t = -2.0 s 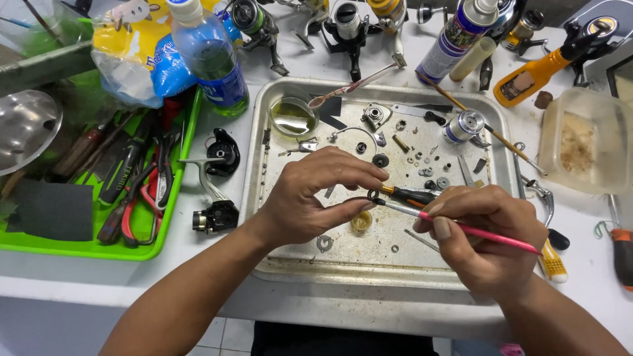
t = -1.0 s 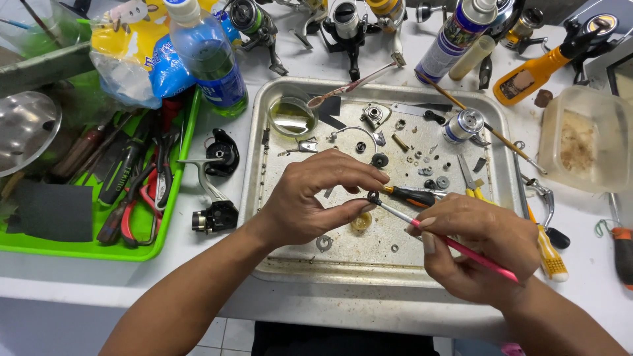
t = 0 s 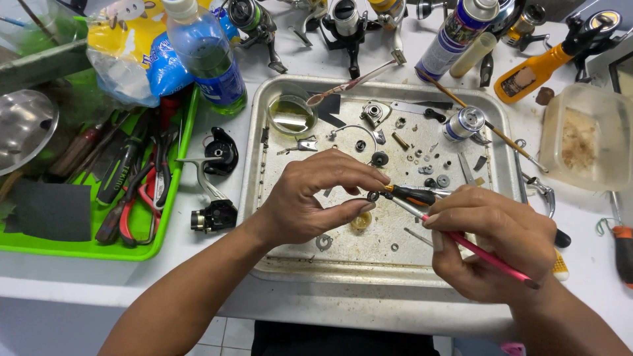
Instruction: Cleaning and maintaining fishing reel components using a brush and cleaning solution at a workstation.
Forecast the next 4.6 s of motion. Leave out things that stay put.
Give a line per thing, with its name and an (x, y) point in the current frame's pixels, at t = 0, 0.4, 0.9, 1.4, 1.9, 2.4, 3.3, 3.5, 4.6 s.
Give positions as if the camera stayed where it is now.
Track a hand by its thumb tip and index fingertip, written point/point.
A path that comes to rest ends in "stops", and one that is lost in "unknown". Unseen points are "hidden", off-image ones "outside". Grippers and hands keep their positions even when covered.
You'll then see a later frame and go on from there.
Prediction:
pink-handled paintbrush: (452, 235) (441, 235) (445, 243) (436, 243) (457, 233) (442, 239) (442, 243) (441, 244) (449, 183)
left hand: (373, 206)/(381, 190) (374, 207)/(382, 192) (374, 207)/(381, 189) (371, 205)/(380, 189) (372, 204)/(379, 189) (370, 205)/(379, 187) (378, 210)/(382, 191) (378, 209)/(383, 191) (370, 197)/(384, 177)
right hand: (436, 221)/(434, 221) (430, 226)/(426, 224) (430, 232)/(427, 225) (421, 234)/(418, 227) (447, 227)/(442, 218) (431, 233)/(424, 222) (424, 234)/(417, 228) (423, 236)/(412, 231) (450, 181)/(439, 177)

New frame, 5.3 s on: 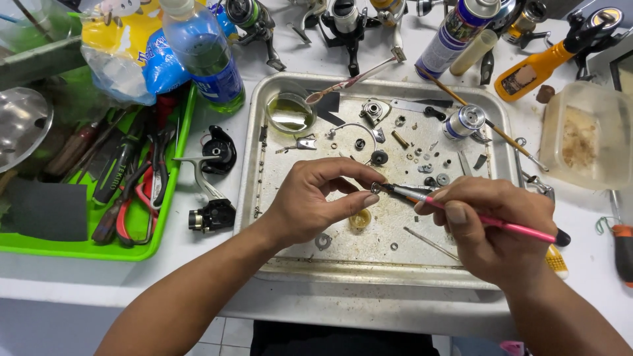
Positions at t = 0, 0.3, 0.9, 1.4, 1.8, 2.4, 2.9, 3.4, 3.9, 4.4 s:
pink-handled paintbrush: (463, 213) (459, 217) (460, 218) (459, 188) (444, 174) (443, 173) (447, 174) (452, 177) (421, 207) (416, 211)
small metal ball bearing: (376, 188) (377, 189) (379, 194) (371, 175) (370, 173) stops
left hand: (375, 200)/(381, 180) (376, 200)/(384, 183) (379, 203)/(386, 186) (370, 190)/(379, 168) (369, 184)/(381, 166) (365, 183)/(379, 166) (363, 179)/(376, 170) (362, 174)/(374, 171) (362, 171)/(373, 166) (367, 176)/(374, 168)
right hand: (454, 205)/(443, 199) (449, 208)/(440, 204) (447, 204)/(438, 209) (458, 181)/(446, 179) (444, 173)/(432, 170) (441, 172)/(429, 167) (445, 174)/(432, 167) (446, 177)/(440, 169) (411, 199)/(411, 195) (404, 207)/(404, 200)

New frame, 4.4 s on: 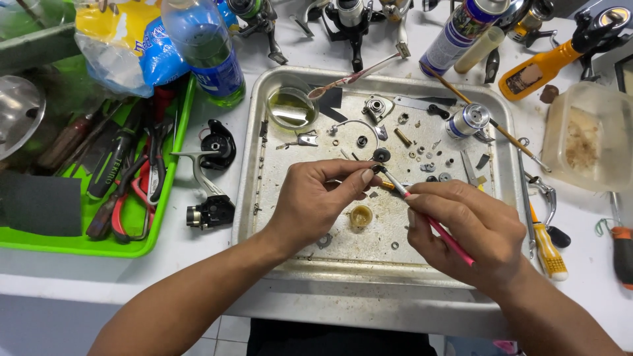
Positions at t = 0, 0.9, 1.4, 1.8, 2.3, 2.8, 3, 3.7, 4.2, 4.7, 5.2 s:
pink-handled paintbrush: (423, 213) (420, 215) (448, 206) (458, 164) (456, 163) (475, 206) (459, 216) (444, 224) (436, 227) (434, 228) (427, 230)
small metal ball bearing: (376, 169) (376, 170) (375, 168) (384, 179) (389, 188) (385, 180) stops
left hand: (372, 176)/(379, 167) (373, 179)/(378, 165) (369, 174)/(379, 168) (378, 186)/(388, 176) (383, 193)/(392, 186) (378, 186)/(387, 178) (378, 186)/(387, 180) (378, 186)/(388, 183) (379, 186)/(386, 181) stops
right hand: (411, 208)/(411, 201) (410, 209)/(410, 204) (439, 203)/(439, 192) (464, 150)/(451, 161) (460, 143)/(450, 163) (475, 197)/(457, 193) (448, 214)/(445, 203) (433, 224)/(439, 211) (425, 225)/(428, 215) (421, 230)/(423, 218) (417, 234)/(417, 222)

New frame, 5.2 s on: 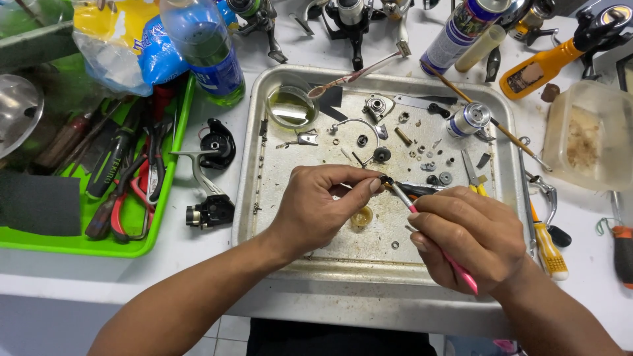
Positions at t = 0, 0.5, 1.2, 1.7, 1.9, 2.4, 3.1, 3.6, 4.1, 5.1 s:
pink-handled paintbrush: (427, 229) (423, 230) (437, 228) (446, 219) (466, 216) (436, 159) (407, 218) (403, 218) stops
small metal ball bearing: (383, 179) (383, 179) (383, 177) (383, 178) (382, 178) (371, 165) (369, 164) (372, 169) (388, 194) (377, 195)
left hand: (378, 186)/(383, 180) (378, 185)/(382, 178) (376, 183)/(382, 175) (378, 185)/(384, 179) (377, 184)/(385, 177) (365, 170)/(375, 168) (365, 167)/(369, 162) (368, 172)/(372, 169) (384, 194)/(388, 187) (374, 204)/(374, 197)
right hand: (417, 234)/(417, 222) (412, 234)/(414, 222) (425, 227)/(422, 215) (440, 215)/(427, 208) (459, 213)/(447, 203) (453, 181)/(428, 160) (403, 222)/(401, 213) (401, 227)/(398, 210) (396, 205)/(401, 180) (382, 195)/(375, 196)

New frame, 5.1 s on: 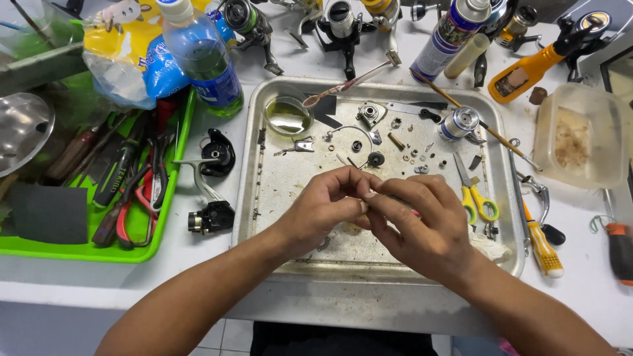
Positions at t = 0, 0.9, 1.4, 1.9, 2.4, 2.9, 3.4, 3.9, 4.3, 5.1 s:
small metal ball bearing: (369, 196) (352, 181) (343, 173) (345, 175) (347, 177) (349, 179) (350, 178) hidden hidden (344, 176)
left hand: (368, 205)/(368, 198) (349, 192)/(353, 188) (337, 177)/(338, 174) (358, 195)/(370, 191) (358, 193)/(367, 191) (347, 179)/(353, 181) (345, 180)/(348, 177) (348, 184)/(354, 184) (348, 190)/(351, 187) (340, 182)/(341, 178)
right hand: (373, 196)/(366, 196) (360, 257)/(377, 195) (372, 257)/(392, 195) (365, 272)/(377, 189) (364, 277)/(371, 182) (361, 277)/(377, 192) (365, 280)/(380, 191) (370, 281)/(384, 194) (372, 280)/(383, 194) (401, 277)/(404, 196)

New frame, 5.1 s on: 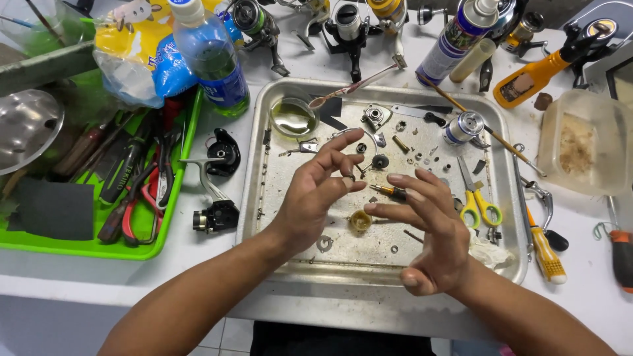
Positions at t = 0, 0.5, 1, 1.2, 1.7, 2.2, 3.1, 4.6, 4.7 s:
small metal ball bearing: (351, 178) (358, 186) (364, 195) (367, 193) (366, 194) (365, 195) (367, 194) hidden (360, 178)
left hand: (348, 184)/(348, 181) (360, 205)/(372, 196) (362, 203)/(363, 198) (362, 199)/(363, 194) (361, 201)/(369, 195) (362, 200)/(364, 195) (360, 202)/(364, 197) (370, 206)/(387, 191) (362, 186)/(357, 186)
right hand: (407, 279)/(412, 200) (395, 287)/(397, 204) (402, 274)/(402, 200) (440, 275)/(418, 206) (401, 278)/(400, 192) (408, 266)/(405, 189) (404, 265)/(403, 181) (389, 279)/(392, 186) (412, 273)/(404, 189)

